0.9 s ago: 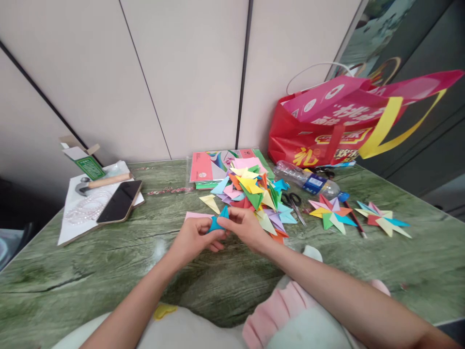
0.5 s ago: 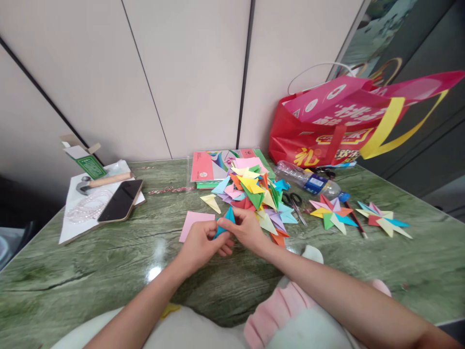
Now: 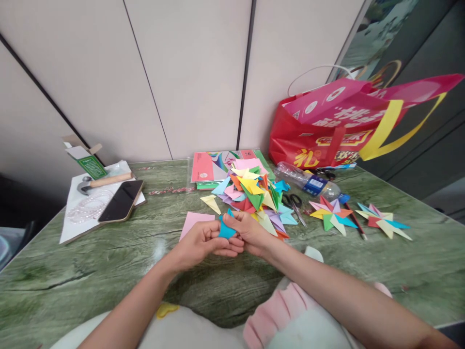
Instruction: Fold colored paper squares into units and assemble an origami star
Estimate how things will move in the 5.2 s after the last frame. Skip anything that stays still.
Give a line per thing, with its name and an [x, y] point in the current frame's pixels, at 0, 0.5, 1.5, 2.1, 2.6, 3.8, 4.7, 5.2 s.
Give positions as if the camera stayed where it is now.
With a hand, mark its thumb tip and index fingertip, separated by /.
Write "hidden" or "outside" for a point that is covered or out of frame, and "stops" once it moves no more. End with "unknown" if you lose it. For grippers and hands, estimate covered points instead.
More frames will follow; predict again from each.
blue folded paper unit: [227, 227] [219, 214] [214, 222] [211, 221] [214, 230] [209, 229] [213, 224] [207, 222]
left hand: [235, 242]/[240, 238] [229, 226]/[229, 230] [226, 234]/[223, 231] [216, 214]/[217, 221] [214, 218]/[210, 212] [215, 219]/[211, 211] [212, 210]/[212, 209] [213, 211]/[215, 211]
right hand: [222, 216]/[229, 226] [219, 219]/[225, 224] [220, 214]/[219, 220] [216, 229]/[216, 216] [221, 219]/[219, 216] [220, 227]/[214, 221] [222, 216]/[217, 210] [220, 220]/[215, 211]

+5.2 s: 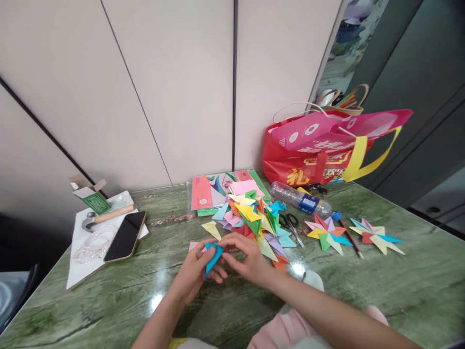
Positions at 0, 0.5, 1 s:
blue folded paper unit: [213, 258] [214, 263] [220, 247]
left hand: [218, 247]/[219, 244] [220, 248]/[224, 258] [221, 257]/[220, 247]

